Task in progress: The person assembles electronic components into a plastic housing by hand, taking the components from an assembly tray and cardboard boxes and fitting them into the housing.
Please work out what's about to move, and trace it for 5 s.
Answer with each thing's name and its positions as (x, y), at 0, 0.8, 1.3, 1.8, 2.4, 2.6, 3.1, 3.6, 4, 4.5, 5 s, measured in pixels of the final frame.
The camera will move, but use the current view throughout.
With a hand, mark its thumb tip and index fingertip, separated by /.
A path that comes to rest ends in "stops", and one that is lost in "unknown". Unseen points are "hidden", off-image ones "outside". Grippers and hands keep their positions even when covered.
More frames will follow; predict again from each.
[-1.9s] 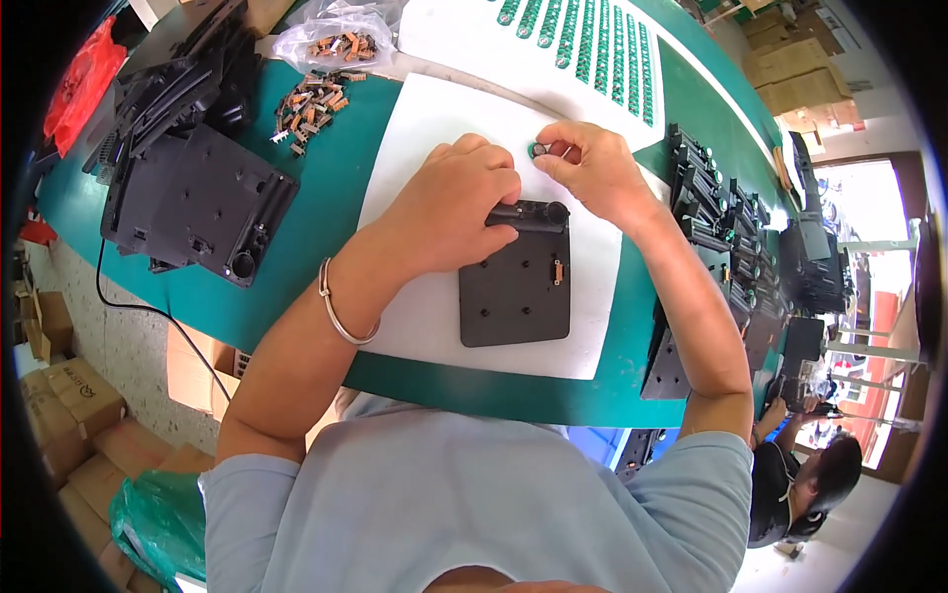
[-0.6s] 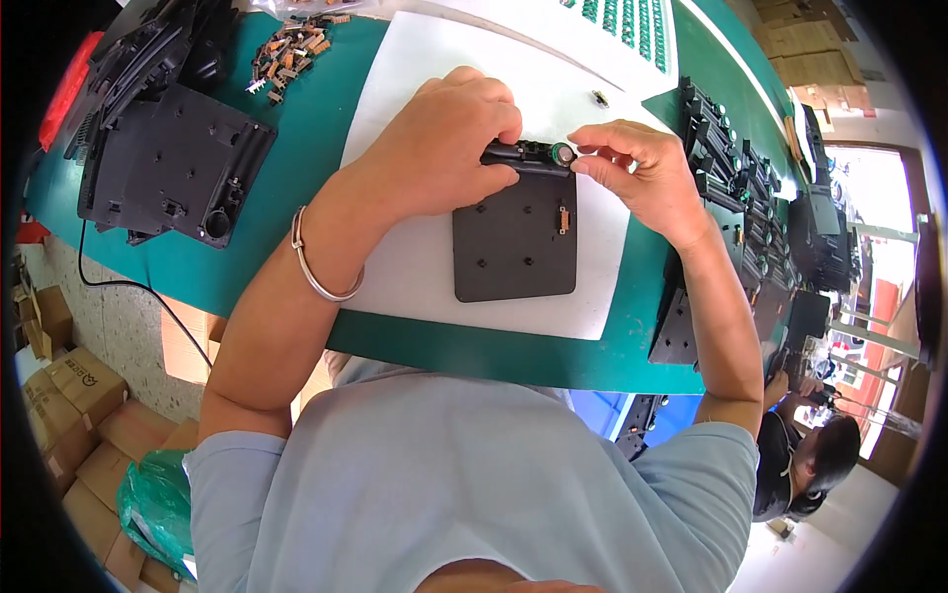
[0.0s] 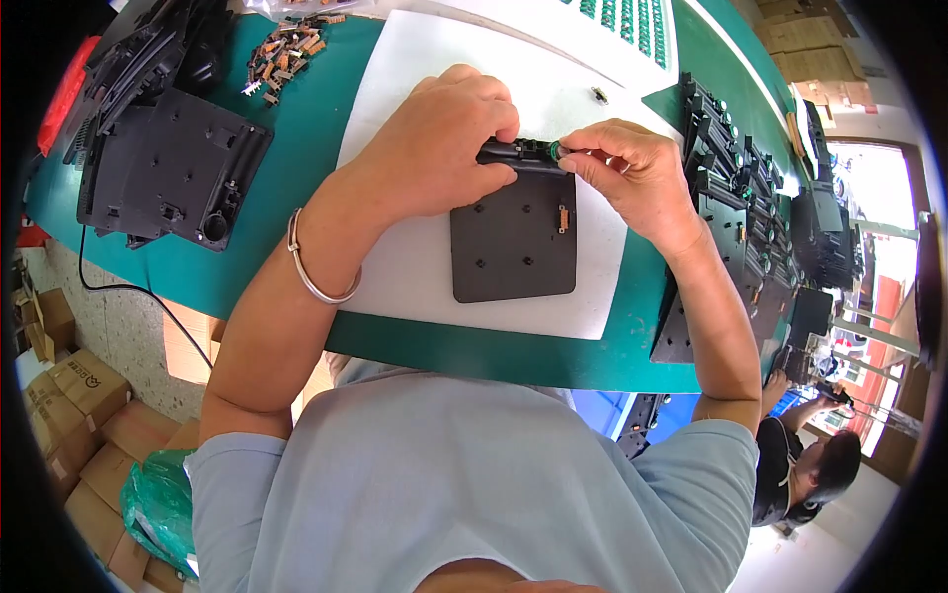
black plastic housing: (512, 230) (490, 222) (452, 186) (793, 255) (737, 367) (736, 355) (733, 360) (776, 277) hidden hidden hidden
round green circuit board: (555, 151) (548, 149) (536, 111) (838, 257) (758, 351) (756, 336) (755, 343) hidden hidden hidden hidden
black plastic housing: (178, 166) (178, 166) (178, 166) (178, 166) (178, 166) (178, 166) (178, 166) (178, 166) (178, 166) (164, 158) (607, 144)
left hand: (498, 170)/(493, 141) (486, 164)/(489, 134) (464, 136)/(463, 106) (466, 112)/(473, 90) (433, 95)/(439, 86) (433, 95)/(438, 88) (441, 97)/(444, 91) (501, 138)/(499, 126) (530, 138)/(524, 127) (548, 142)/(551, 123) (466, 40)/(488, 51)
right hand: (568, 163)/(567, 148) (615, 144)/(614, 131) (564, 227)/(549, 224) (807, 314)/(798, 302) (746, 386)/(743, 381) (748, 371)/(742, 369) (744, 378)/(740, 377) (788, 335)/(790, 332) (500, 12)/outside (238, 222)/(189, 114) (717, 144)/(634, 117)

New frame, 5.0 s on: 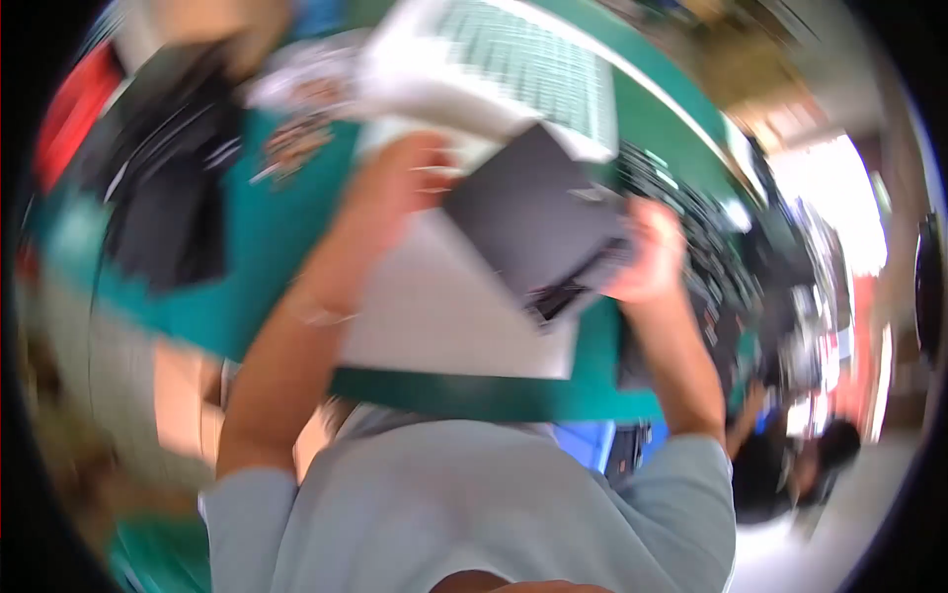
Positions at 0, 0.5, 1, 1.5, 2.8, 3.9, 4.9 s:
black plastic housing: (536, 219) (508, 280) (482, 261) (435, 230) (448, 303) stops
left hand: (426, 149)/(442, 155) (429, 190)/(445, 159) (443, 233)/(460, 175) (436, 197)/(481, 195) (445, 254)/(447, 226) (464, 263)/(462, 238) (458, 256)/(456, 231)
right hand: (621, 200)/(558, 192) (535, 238)/(508, 207) (558, 201)/(523, 207) (551, 192)/(526, 152) (518, 249)/(505, 235) (533, 161)/(527, 159) (532, 199)/(537, 162)

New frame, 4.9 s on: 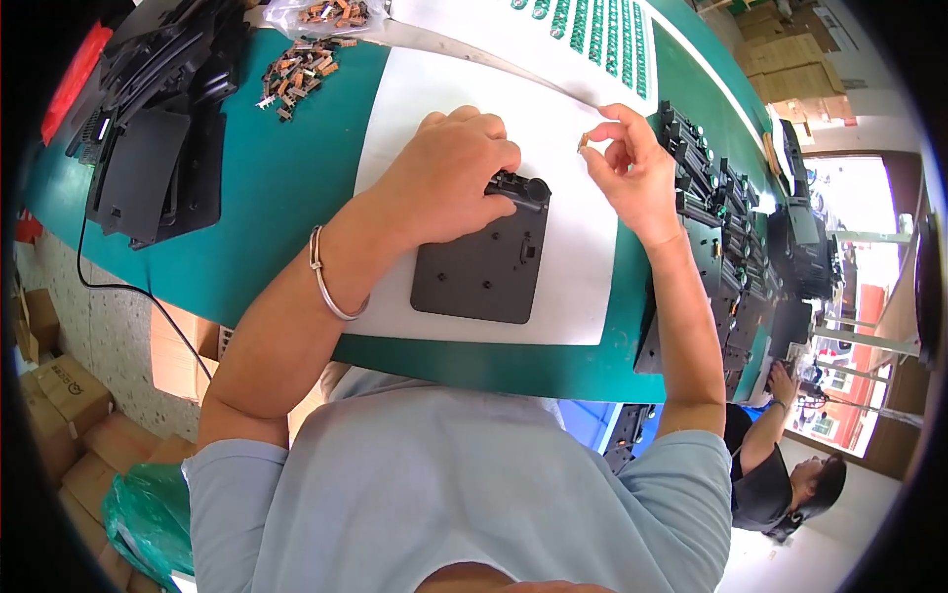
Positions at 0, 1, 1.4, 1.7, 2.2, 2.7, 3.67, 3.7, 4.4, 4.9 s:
black plastic housing: (483, 256) (480, 260) (478, 260) (477, 259) (479, 256) (497, 265) (511, 265) (511, 266) (495, 266) (496, 267)
small brown slide switch: (582, 144) (571, 179) (575, 198) (538, 247) (534, 243) (539, 253) stops
right hand: (587, 153)/(599, 115) (582, 187)/(581, 176) (581, 206)/(579, 192) (539, 259)/(537, 241) (540, 255)/(540, 237) (542, 152)/(544, 128) (366, 68)/(364, 48) (366, 70)/(367, 51) (359, 51)/(363, 47) outside

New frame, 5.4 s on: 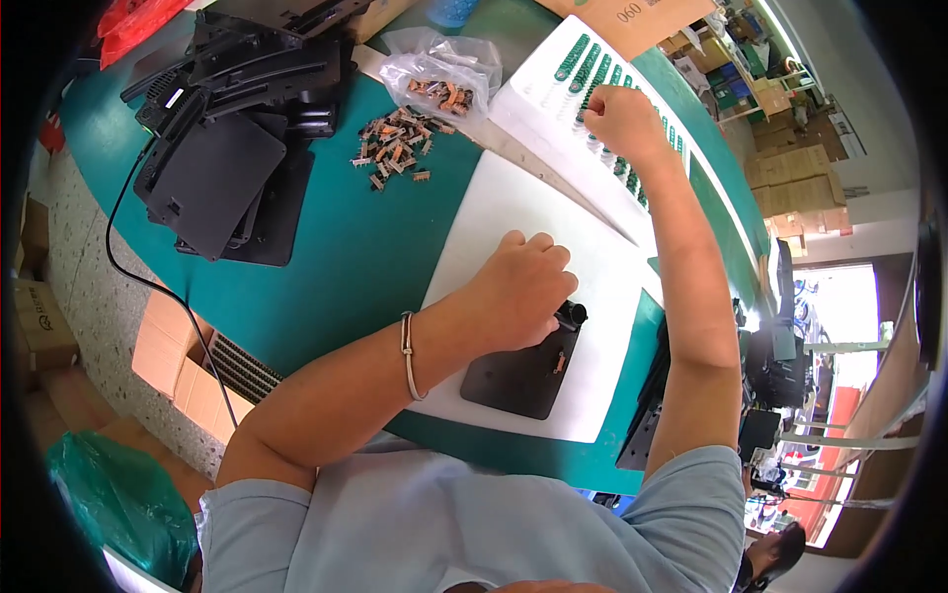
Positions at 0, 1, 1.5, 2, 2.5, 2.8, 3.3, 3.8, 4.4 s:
round green circuit board: (587, 114) (568, 227) (567, 225) (587, 284) (575, 305) (573, 307) stops
left hand: (550, 321)/(551, 297) (536, 319)/(548, 294) (534, 313)/(545, 289) (534, 309)/(544, 285) (536, 308)/(544, 285) (539, 309)/(544, 284) (536, 307)/(543, 284) stops
right hand: (589, 113)/(593, 113) (589, 235)/(588, 220) (573, 235)/(576, 225) (596, 291)/(598, 280) (587, 313)/(587, 301) (582, 317)/(585, 302) (579, 314)/(582, 306) (580, 315)/(581, 304) (593, 315)/(593, 302)

